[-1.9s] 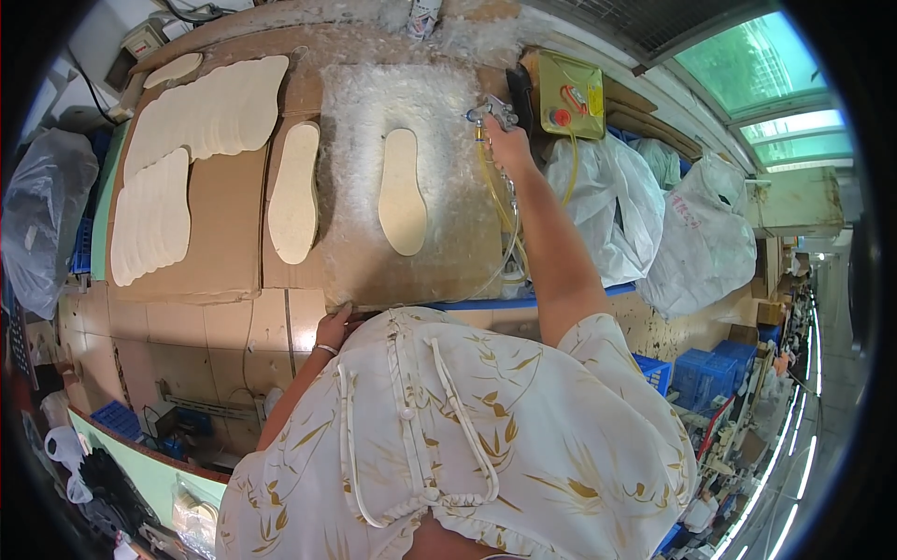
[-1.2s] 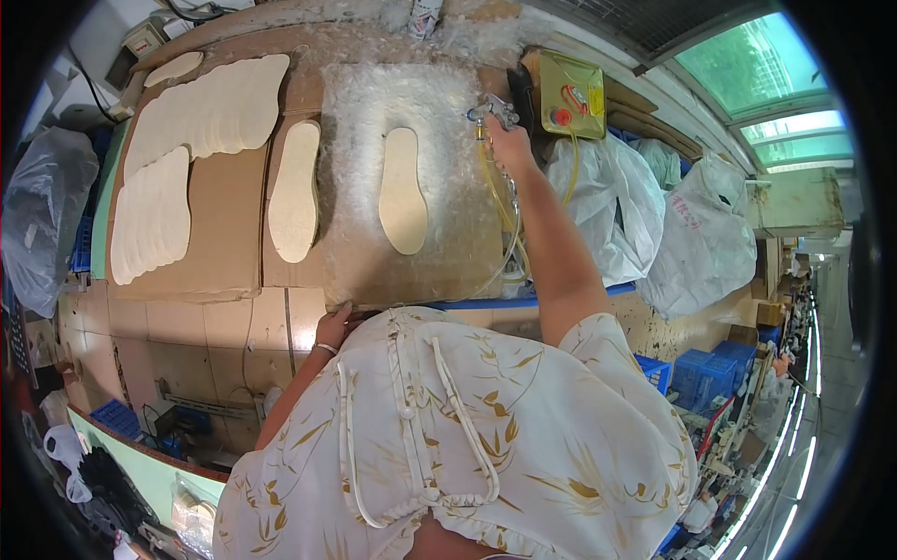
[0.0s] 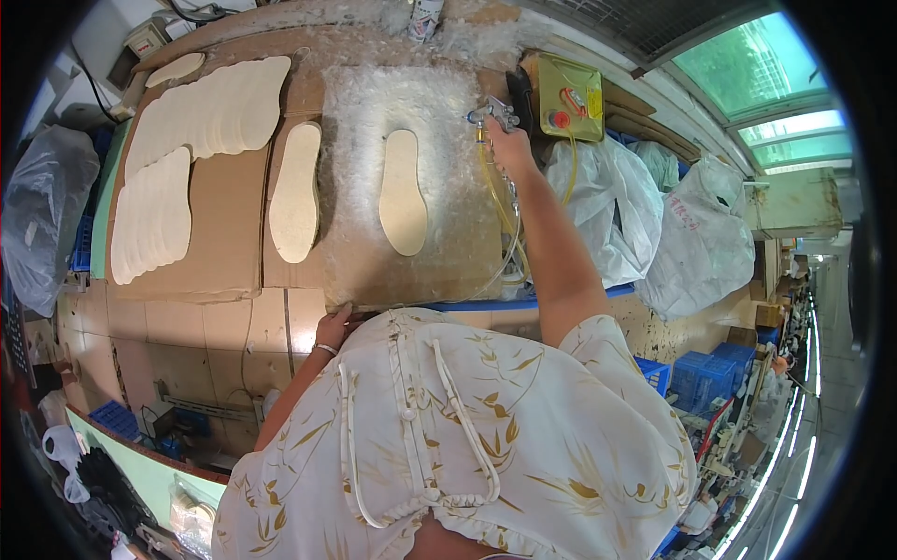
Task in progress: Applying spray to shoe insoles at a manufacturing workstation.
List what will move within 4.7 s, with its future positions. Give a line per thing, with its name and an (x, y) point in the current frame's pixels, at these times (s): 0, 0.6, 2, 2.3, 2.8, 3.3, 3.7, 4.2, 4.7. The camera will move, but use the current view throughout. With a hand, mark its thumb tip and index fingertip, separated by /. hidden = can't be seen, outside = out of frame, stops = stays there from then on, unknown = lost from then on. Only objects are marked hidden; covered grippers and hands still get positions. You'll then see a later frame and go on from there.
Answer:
metal spray gun with yellow hose: (493, 113) (493, 113) (493, 113) (493, 114) (493, 116) (493, 118) (496, 117) (498, 120) (505, 128)
right hand: (485, 121)/(488, 142) (485, 121)/(487, 145) (485, 123)/(488, 141) (485, 122)/(488, 140) (484, 123)/(487, 141) (484, 125)/(488, 145) (487, 125)/(490, 145) (491, 128)/(495, 152) (494, 138)/(498, 158)

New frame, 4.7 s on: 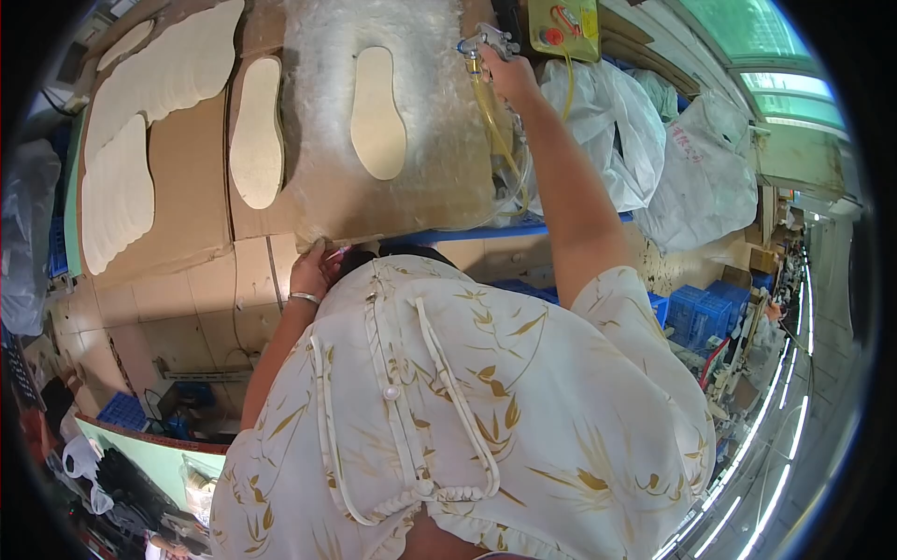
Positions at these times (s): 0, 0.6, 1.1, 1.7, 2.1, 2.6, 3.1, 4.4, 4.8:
metal spray gun with yellow hose: (489, 41) (521, 35) (500, 14) (473, 7) (469, 9) (472, 10) (474, 8) (479, 6) (482, 5)
right hand: (478, 51)/(483, 73) (509, 47)/(513, 56) (492, 23)/(493, 39) (465, 14)/(470, 32) (460, 17)/(469, 34) (463, 16)/(471, 34) (463, 12)/(469, 32) (470, 14)/(476, 31) (472, 14)/(478, 31)

